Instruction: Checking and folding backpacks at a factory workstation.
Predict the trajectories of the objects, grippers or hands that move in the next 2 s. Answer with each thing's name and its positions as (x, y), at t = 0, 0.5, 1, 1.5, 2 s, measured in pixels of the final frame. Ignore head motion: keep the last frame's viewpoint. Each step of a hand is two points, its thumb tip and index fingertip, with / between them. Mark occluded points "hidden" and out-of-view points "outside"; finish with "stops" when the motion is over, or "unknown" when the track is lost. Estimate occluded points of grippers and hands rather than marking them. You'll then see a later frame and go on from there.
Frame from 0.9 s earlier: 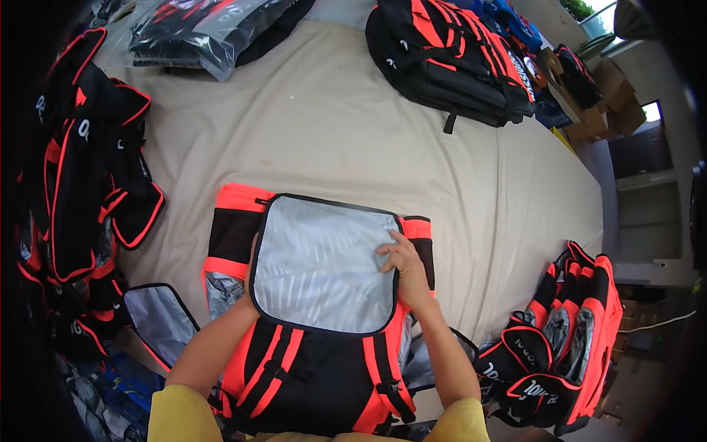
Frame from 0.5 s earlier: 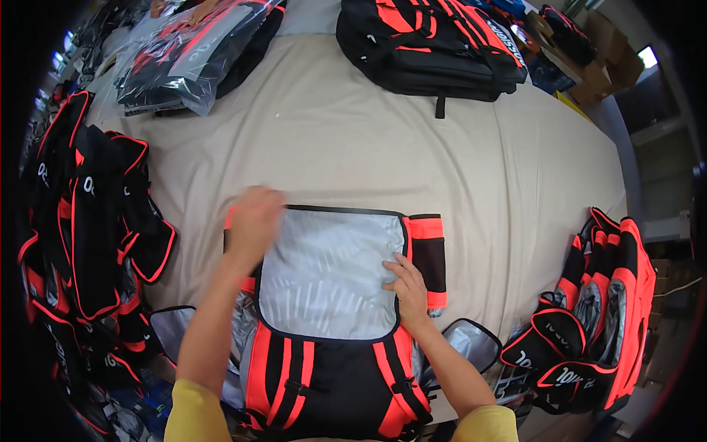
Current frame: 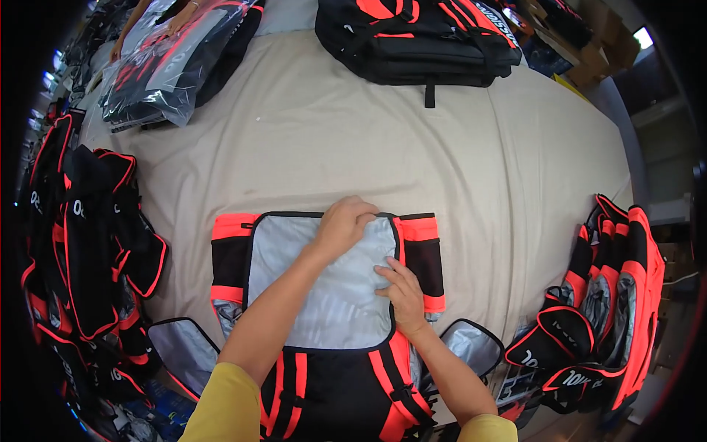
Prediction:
black and neon-red backpack with silver-lined flap: (326, 323) (326, 324) (327, 322) (329, 325) (322, 354)
left hand: (371, 217)/(374, 213) (375, 213)/(376, 213) (372, 219)/(369, 221) (366, 208)/(362, 211) (332, 218)/(326, 217)
right hand: (384, 292)/(384, 292) (384, 292)/(383, 293) (382, 291)/(382, 292) (380, 292)/(378, 289) (390, 384)/(413, 361)

